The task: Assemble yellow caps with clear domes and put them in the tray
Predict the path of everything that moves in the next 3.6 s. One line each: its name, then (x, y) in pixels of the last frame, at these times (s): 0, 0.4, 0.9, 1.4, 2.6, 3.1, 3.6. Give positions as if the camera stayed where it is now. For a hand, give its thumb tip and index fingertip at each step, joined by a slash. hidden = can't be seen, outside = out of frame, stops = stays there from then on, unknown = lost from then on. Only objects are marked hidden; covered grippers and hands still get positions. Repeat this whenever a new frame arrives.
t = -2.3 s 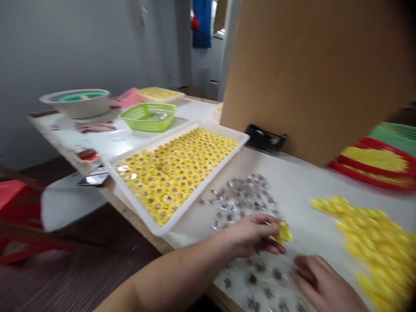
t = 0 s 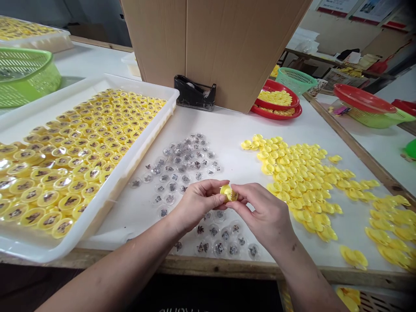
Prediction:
yellow plastic cap: (228, 192) (221, 192) (224, 194) (104, 131) hidden hidden hidden
clear dome with printed picture: (228, 190) (221, 190) (224, 192) (104, 129) hidden hidden hidden
yellow plastic cap: hidden hidden hidden hidden (261, 155) (230, 173) (203, 182)
left hand: (231, 197)/(230, 184) (233, 199)/(229, 188) (226, 202)/(226, 194) (110, 142)/(111, 130) (193, 177)/(199, 172) (194, 173)/(198, 170) (202, 173)/(210, 175)
right hand: (235, 198)/(229, 191) (231, 197)/(224, 191) (226, 201)/(227, 197) (236, 194)/(236, 181) (264, 156)/(264, 155) (238, 173)/(235, 176) (212, 179)/(211, 169)

